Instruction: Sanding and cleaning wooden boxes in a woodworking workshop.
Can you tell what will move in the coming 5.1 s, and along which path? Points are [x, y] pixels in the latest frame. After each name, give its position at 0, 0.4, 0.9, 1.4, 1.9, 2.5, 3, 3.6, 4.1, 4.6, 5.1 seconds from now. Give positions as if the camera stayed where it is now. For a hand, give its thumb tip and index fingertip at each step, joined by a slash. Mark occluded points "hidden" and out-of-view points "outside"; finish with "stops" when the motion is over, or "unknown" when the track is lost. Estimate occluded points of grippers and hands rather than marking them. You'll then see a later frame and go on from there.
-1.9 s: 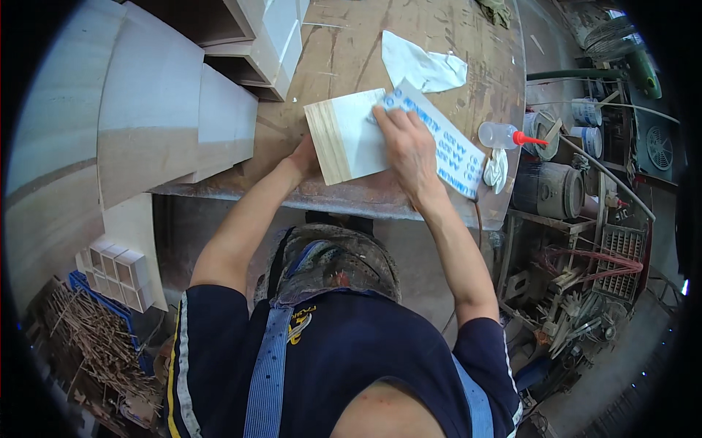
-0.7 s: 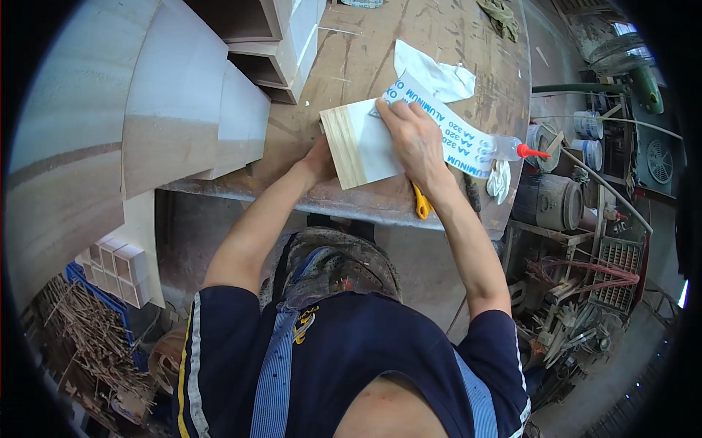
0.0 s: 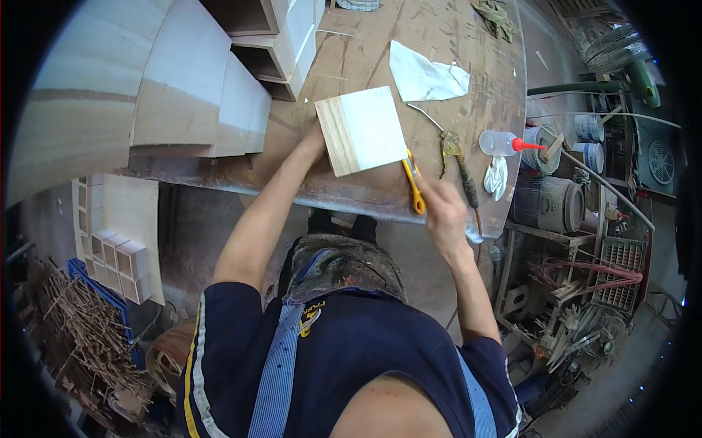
small white-faced wooden box with dark stains: [361, 131] [356, 122] [355, 131] [355, 138] [357, 137] [361, 142] [360, 140] [362, 141] [361, 140] [356, 136] [345, 122]
sandpaper sheet with blue lettering: [439, 199] [440, 185] [419, 180] [435, 174] [437, 170] [440, 175] [439, 174] [440, 155] [441, 165] [485, 145] [445, 109]
left hand: [355, 132]/[356, 120] [360, 140]/[356, 111] [359, 144]/[354, 122] [354, 200]/[355, 196] [354, 98]/[341, 97] [364, 95]/[350, 101] [362, 94]/[348, 100] [364, 93]/[350, 100] [363, 94]/[349, 99] [343, 84]/[334, 86] [360, 164]/[355, 152]
right hand: [430, 198]/[419, 177] [446, 191]/[444, 173] [423, 185]/[420, 169] [403, 168]/[393, 148] [401, 164]/[389, 144] [400, 168]/[392, 148] [400, 167]/[393, 149] [398, 153]/[389, 133] [398, 168]/[384, 146] [462, 138]/[452, 118] [411, 119]/[408, 98]

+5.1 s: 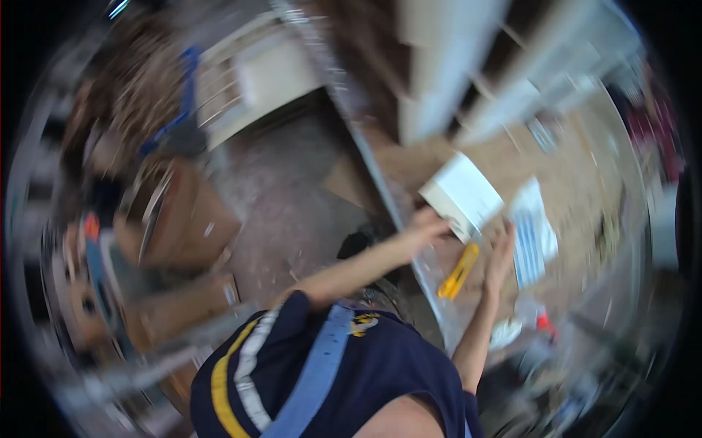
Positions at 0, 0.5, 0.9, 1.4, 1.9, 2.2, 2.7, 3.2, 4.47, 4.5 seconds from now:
small white-faced wooden box with dark stains: [461, 196] [268, 176] [132, 226] [144, 219] [144, 219] [144, 219] hidden hidden hidden hidden
small white-faced wooden box: hidden hidden outside outside outside outside outside outside [245, 36] [247, 39]
left hand: [449, 220]/[452, 213] [221, 204]/[225, 200] [129, 240]/[118, 238] [185, 156]/[183, 149] [240, 79]/[242, 72] [263, 39]/[265, 33] [297, 4]/outside outside [245, 50]/[252, 45] [248, 53]/[255, 49]
right hand: [500, 233]/[510, 222] [405, 221]/[400, 215] [269, 227]/[268, 225] [283, 190]/[293, 201] [305, 128]/[302, 129] [280, 62]/[280, 71] outside/[355, 6] outside/[333, 0] [247, 63]/[257, 53] [247, 72]/[255, 61]

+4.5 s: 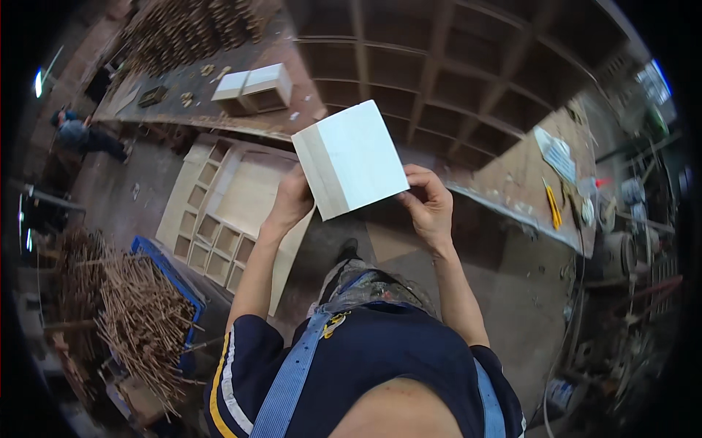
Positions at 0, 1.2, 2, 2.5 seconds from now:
small white-faced wooden box: [350, 160] [520, 210] [556, 196] [549, 178]
left hand: [315, 183]/[325, 173] [496, 209]/[497, 200] [545, 198]/[542, 182] [536, 186]/[532, 171]
right hand: [396, 194]/[403, 177] [519, 253]/[533, 243] [546, 302]/[546, 295] [575, 250]/[574, 249]

